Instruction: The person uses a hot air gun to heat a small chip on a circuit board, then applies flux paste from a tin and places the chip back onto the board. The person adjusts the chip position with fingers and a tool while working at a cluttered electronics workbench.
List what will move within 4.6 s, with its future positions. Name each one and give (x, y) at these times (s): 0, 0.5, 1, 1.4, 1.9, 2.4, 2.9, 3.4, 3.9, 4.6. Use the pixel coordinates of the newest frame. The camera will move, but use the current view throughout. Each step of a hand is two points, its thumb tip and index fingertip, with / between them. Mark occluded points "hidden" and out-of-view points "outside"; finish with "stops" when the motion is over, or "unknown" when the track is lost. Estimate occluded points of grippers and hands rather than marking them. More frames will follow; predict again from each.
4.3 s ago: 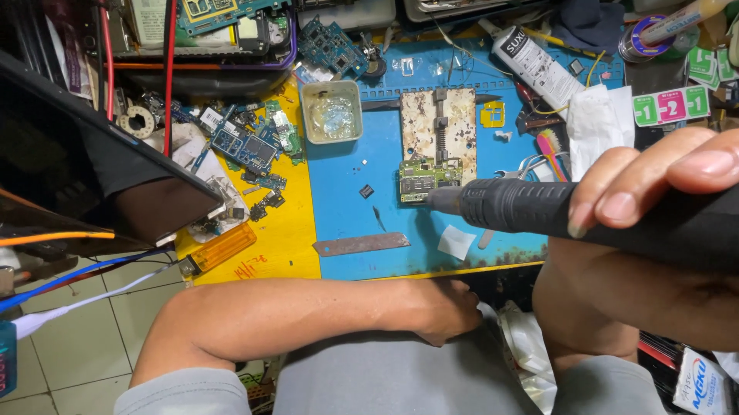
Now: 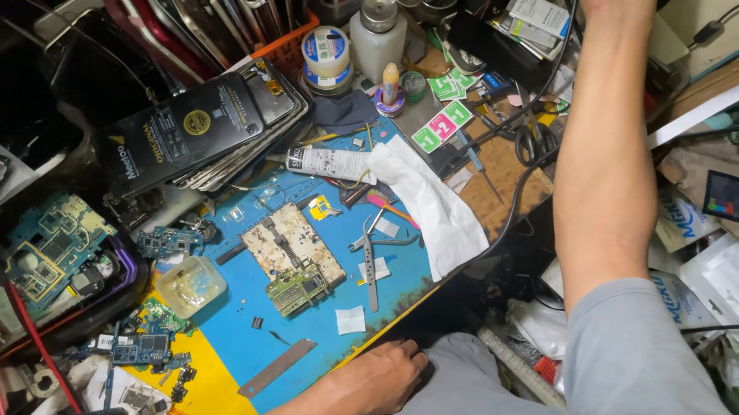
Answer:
small white jar with blue label: (326, 48) (326, 48) (330, 49) (333, 50) (338, 51) (312, 133) (284, 223) (267, 227) (280, 224) (365, 105)
round tin of yellow flux paste: (329, 81) (329, 81) (329, 81) (329, 81) (329, 81) (329, 81) (329, 81) (329, 81) (329, 71) (311, 141)
metal tin lid with blue label: (328, 75) (328, 75) (328, 75) (328, 75) (328, 75) (328, 75) (328, 75) (328, 75) (327, 66) (311, 135)
silver curved tweezers: (369, 267) (369, 267) (369, 267) (375, 240) (384, 256) stops
left hand: (414, 373)/(416, 364) (411, 381)/(414, 374) (432, 385)/(429, 378) (310, 302)/(279, 262) (294, 293)/(277, 273) (280, 284)/(266, 267) (275, 259)/(233, 226) (270, 248)/(222, 214) (295, 247)/(244, 213) (366, 132)/(340, 88)

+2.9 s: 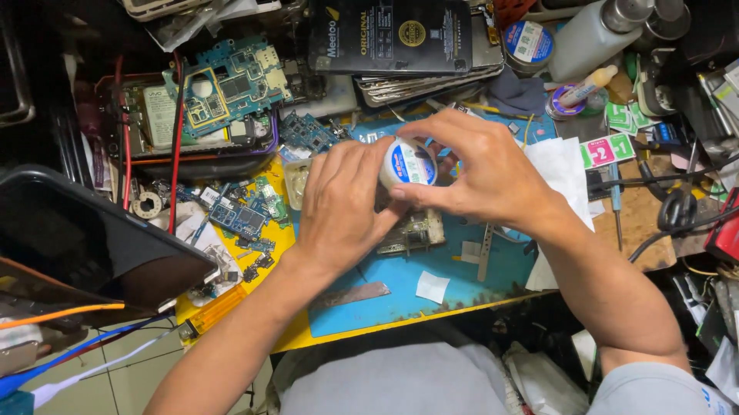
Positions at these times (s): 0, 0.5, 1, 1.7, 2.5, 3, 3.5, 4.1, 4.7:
small white jar with blue label: (408, 165) (397, 160) (408, 164) (531, 94) (526, 98) stops
round tin of yellow flux paste: (528, 51) (528, 51) (522, 44) (483, 101) (428, 180) (429, 181) (439, 165) (451, 145) (474, 141)
metal tin lid with blue label: (529, 41) (529, 41) (522, 37) (491, 93) (443, 181) (446, 183) (492, 278) (576, 184) (654, 182)
left hand: (411, 191)/(391, 142) (409, 179)/(388, 126) (426, 190)/(405, 135) (520, 118)/(529, 64) (446, 206)/(428, 143) (437, 198)/(427, 145) (465, 254)/(475, 196) (478, 186)/(458, 113) (490, 154)/(484, 123)
right hand: (396, 192)/(403, 135) (404, 171)/(416, 128) (512, 56)/(540, 26) unknown

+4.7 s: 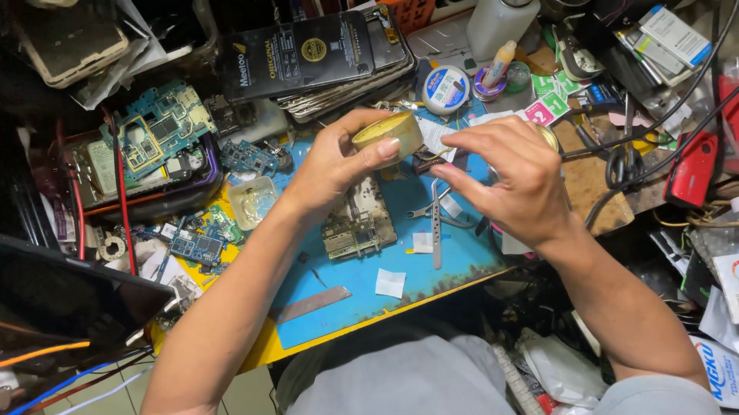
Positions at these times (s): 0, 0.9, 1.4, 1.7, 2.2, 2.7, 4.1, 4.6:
round tin of yellow flux paste: (387, 137) (394, 154) (377, 153) (385, 138) (411, 116) (404, 126) (412, 112) (412, 112)
white glue tube with black label: (434, 135) (434, 135) (407, 125) (451, 126) (491, 137) (479, 134) (527, 121) (549, 112)
left hand: (394, 147)/(398, 119) (403, 188)/(393, 124) (386, 185)/(377, 119) (392, 169)/(380, 104) (421, 144)/(402, 81) (409, 154)/(398, 90) (400, 186)/(389, 137) (444, 265)/(458, 233)
right hand: (435, 169)/(448, 143) (472, 155)/(475, 145) (432, 154)/(437, 146) (473, 140)/(480, 136) (556, 110)/(565, 102) (497, 126)/(502, 107) (511, 126)/(520, 104) (529, 111)/(537, 88)

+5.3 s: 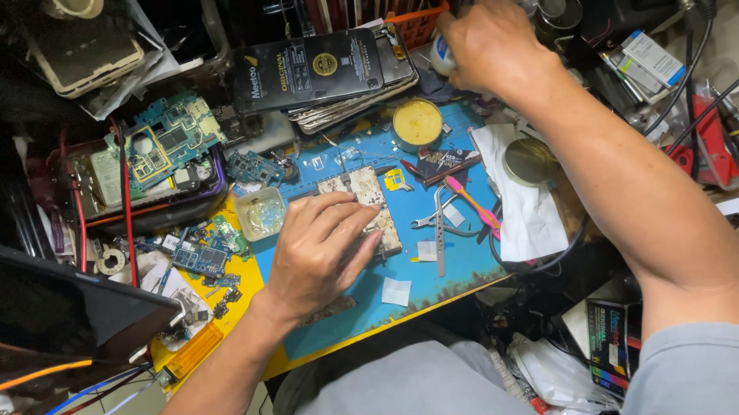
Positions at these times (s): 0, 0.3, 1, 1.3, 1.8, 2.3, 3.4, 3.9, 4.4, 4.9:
metal tin lid with blue label: (529, 161) (529, 161) (529, 161) (529, 161) (529, 161) (529, 161) (529, 161) (529, 161) (545, 146) (474, 157)
pink and orange toothbrush: (473, 205) (473, 205) (473, 205) (473, 205) (473, 205) (508, 162) (510, 178) (510, 178) (510, 178) hidden
brown pen-shaped screwdriver: (450, 172) (450, 172) (450, 172) (450, 172) (450, 172) (450, 172) (452, 161) (612, 200) (602, 198) (592, 197)
left hand: (382, 231)/(374, 215) (373, 227)/(368, 212) (326, 209)/(316, 199) (332, 210)/(326, 210) (334, 207)/(329, 208) stops
right hand: (464, 74)/(454, 36) (461, 61)/(449, 44) (453, 129)/(450, 106) (478, 207)/(471, 186) (446, 238)/(450, 223) (525, 197)/(512, 186) (470, 163)/(464, 155) (606, 200)/(614, 201) (553, 173)/(557, 162) (482, 182)/(488, 175)

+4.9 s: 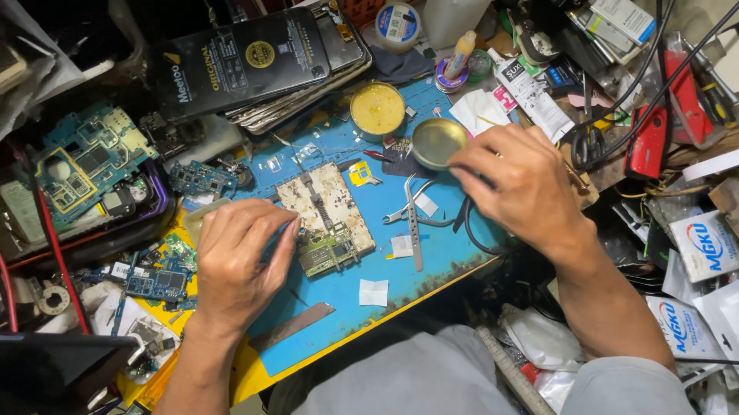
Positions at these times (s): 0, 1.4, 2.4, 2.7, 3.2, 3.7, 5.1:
round tin of yellow flux paste: (378, 110) (432, 153) (380, 106) (384, 105) (387, 103) (384, 105) (378, 103)
metal tin lid with blue label: (440, 143) (415, 166) hidden hidden (371, 121) (372, 128) (366, 126)
right hand: (452, 168)/(457, 161) (424, 187)/(416, 120) (374, 142)/(378, 70) (375, 140)/(386, 70) (381, 140)/(393, 71) (378, 141)/(391, 72) (378, 148)/(382, 61)

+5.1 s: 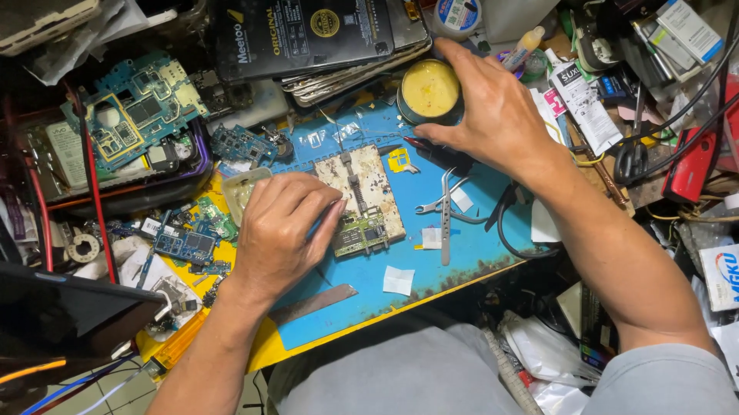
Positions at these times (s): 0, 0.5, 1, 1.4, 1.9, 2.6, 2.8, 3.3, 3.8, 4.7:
white tissue sheet: (552, 133) (548, 154) (578, 141) (578, 141) (578, 141) (578, 141) (573, 120) (561, 118) (539, 205) (539, 205)
black tweezers: (498, 210) (498, 210) (498, 210) (498, 210) (498, 210) (498, 210) (498, 210) (502, 218) (485, 208) (479, 106)
left hand: (341, 200)/(335, 199) (344, 199)/(337, 196) (343, 197)/(336, 195) (340, 196)/(335, 195) (343, 197)/(337, 199) (345, 197)/(339, 199) (343, 198)/(339, 199) (344, 197)/(337, 199) (346, 200)/(338, 198) (350, 224)/(328, 201)
right hand: (420, 136)/(441, 46) (524, 177)/(535, 145) (499, 218)/(502, 193) (514, 233)/(500, 207) (499, 221)/(501, 194) (511, 218)/(515, 194) (512, 222)/(516, 193) (509, 218)/(514, 214) (499, 212)/(480, 201) (471, 106)/(466, 101)

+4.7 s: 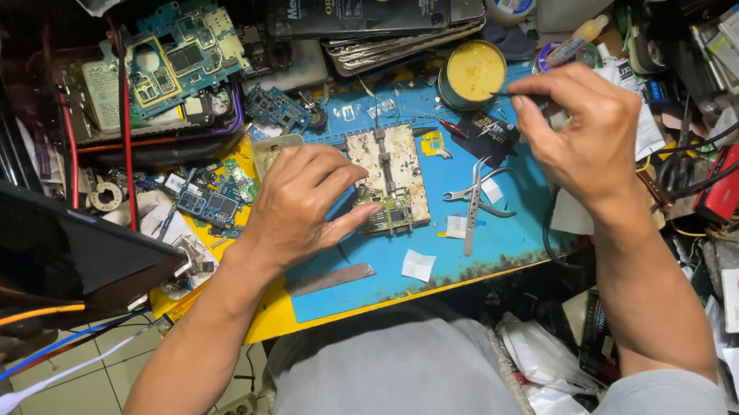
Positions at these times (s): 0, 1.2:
black tweezers: (525, 97) (507, 78)
right hand: (517, 96)/(512, 90) (496, 78)/(495, 74)

